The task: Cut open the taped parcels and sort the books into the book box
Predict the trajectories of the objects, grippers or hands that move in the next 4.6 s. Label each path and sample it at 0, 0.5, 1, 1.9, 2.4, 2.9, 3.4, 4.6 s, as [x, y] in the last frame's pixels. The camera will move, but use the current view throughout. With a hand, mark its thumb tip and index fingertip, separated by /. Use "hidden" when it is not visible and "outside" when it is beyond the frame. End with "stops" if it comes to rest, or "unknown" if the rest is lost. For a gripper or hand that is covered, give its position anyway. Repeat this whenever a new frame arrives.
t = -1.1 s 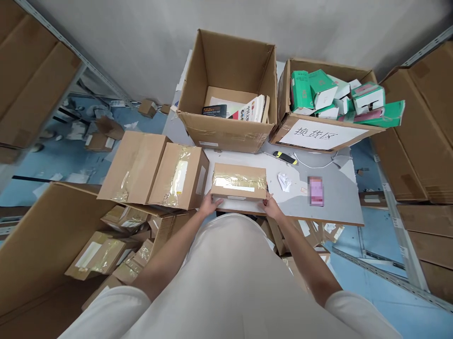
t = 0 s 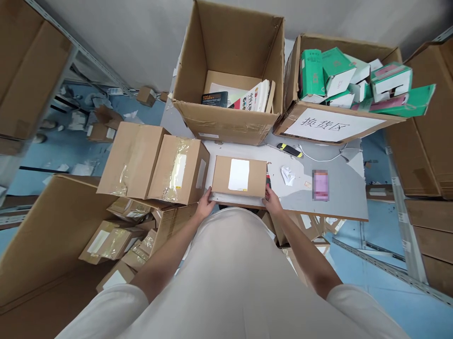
red and black utility knife: [268, 181] [268, 181] [268, 181] [249, 176] [235, 172] [230, 171] [240, 169] [294, 187]
left hand: [216, 197]/[214, 186] [216, 187]/[215, 182] [217, 173]/[216, 175] [229, 188]/[225, 177] [231, 190]/[230, 180] [232, 189]/[230, 180] [232, 190]/[230, 180] [235, 192]/[232, 176]
right hand: [261, 196]/[263, 183] [262, 189]/[261, 185] [265, 173]/[264, 182] unknown

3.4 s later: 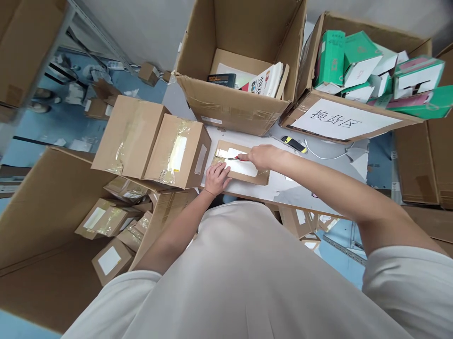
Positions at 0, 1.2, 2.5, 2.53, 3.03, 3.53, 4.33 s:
small taped cardboard parcel: [241, 163] [244, 164] [245, 164] [245, 164] [245, 155] [249, 164] [254, 167]
red and black utility knife: [241, 157] [301, 177] [297, 182] [296, 185] [334, 183] [332, 173] [374, 171]
left hand: [231, 179]/[230, 169] [234, 181]/[233, 165] [239, 182]/[239, 148] [239, 182]/[238, 148] [246, 171]/[229, 146] [234, 179]/[229, 160] [236, 160]/[226, 155]
right hand: [250, 165]/[236, 157] [297, 192]/[298, 177] [282, 205]/[282, 190] [281, 206]/[282, 191] [276, 183]/[275, 177] [274, 174]/[273, 170] [293, 177]/[290, 174]

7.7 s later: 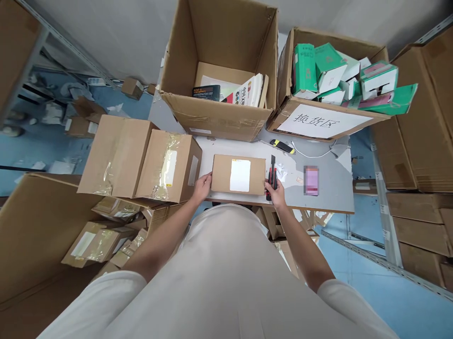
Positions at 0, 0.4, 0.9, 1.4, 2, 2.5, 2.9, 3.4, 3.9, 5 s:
red and black utility knife: [272, 177] [268, 186] [275, 166] [234, 170] [225, 167] [263, 172] [294, 184] [282, 186] [281, 185] [263, 168]
left hand: [211, 178]/[213, 174] [217, 191]/[217, 186] [219, 168]/[216, 170] [229, 188]/[230, 179] [230, 185]/[230, 177] [230, 185]/[230, 176] [230, 184]/[230, 175] [239, 191]/[236, 158] [241, 186]/[237, 155] [230, 185]/[225, 170]
right hand: [266, 184]/[268, 180] [260, 195]/[266, 192] [266, 173]/[271, 174] [243, 177]/[235, 167] [242, 171]/[227, 165] [277, 175]/[259, 170] [310, 192]/[287, 180] [282, 192]/[282, 180] [279, 194]/[277, 182] [261, 173]/[261, 171]

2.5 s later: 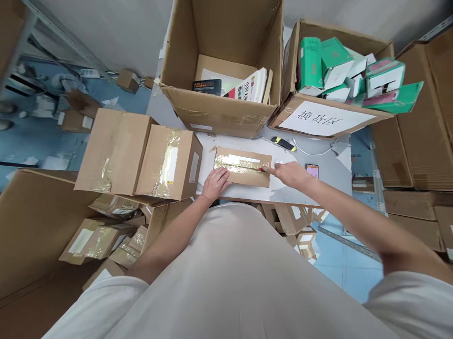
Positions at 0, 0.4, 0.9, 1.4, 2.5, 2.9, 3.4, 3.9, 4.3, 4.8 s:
red and black utility knife: [266, 169] [303, 183] [299, 187] [295, 181] [275, 166] [269, 195] [289, 157] [289, 171] [289, 171] [283, 183]
left hand: [232, 183]/[232, 174] [232, 181]/[232, 172] [241, 188]/[239, 155] [243, 183]/[239, 152] [232, 183]/[227, 167] [241, 151]/[240, 137] [225, 174]/[213, 170] [240, 182]/[230, 154] stops
right hand: [280, 173]/[262, 168] [313, 190]/[289, 178] [284, 190]/[285, 178] [281, 192]/[279, 179] [264, 170]/[264, 168] [264, 193]/[261, 194] [277, 162]/[276, 158] [279, 179]/[280, 167] [280, 181]/[280, 168] [284, 194]/[279, 181]

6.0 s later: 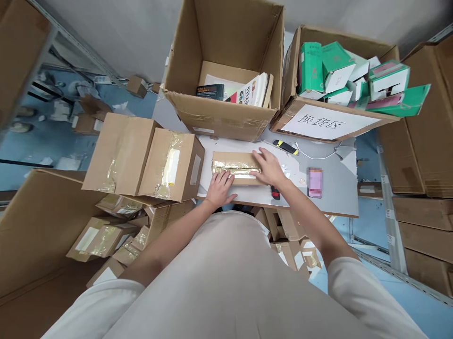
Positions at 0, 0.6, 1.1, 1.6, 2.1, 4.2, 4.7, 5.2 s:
small taped cardboard parcel: [239, 169] [240, 165] [242, 166] [242, 175] [245, 172] [275, 185] stops
pink and white paperback book: hidden hidden hidden hidden hidden [230, 156] [225, 166] [289, 143]
white foam wrapping sheet: hidden [244, 165] [244, 165] [244, 165] [242, 170] [139, 164] [94, 184] [185, 181]
left hand: [237, 195]/[235, 176] [236, 198]/[235, 178] [217, 188]/[225, 156] [212, 178]/[225, 157] [237, 184]/[231, 176] [219, 170]/[235, 160] [200, 164]/[219, 166] [189, 167]/[189, 159]

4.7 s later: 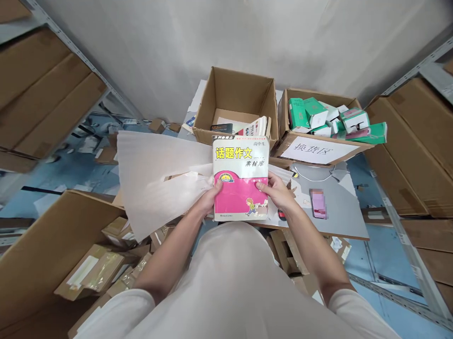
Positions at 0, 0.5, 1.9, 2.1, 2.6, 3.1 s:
pink and white paperback book: [241, 178] [288, 159] [262, 156] [263, 155] [264, 160] [285, 175]
white foam wrapping sheet: [164, 181] [209, 190] [226, 175] stops
left hand: [222, 177]/[234, 180] [209, 182]/[208, 176] unknown
right hand: [255, 183]/[252, 172] [297, 172]/[299, 164] [299, 134]/[295, 126] [300, 129]/[298, 127] [299, 129]/[294, 127] [304, 128]/[298, 114]

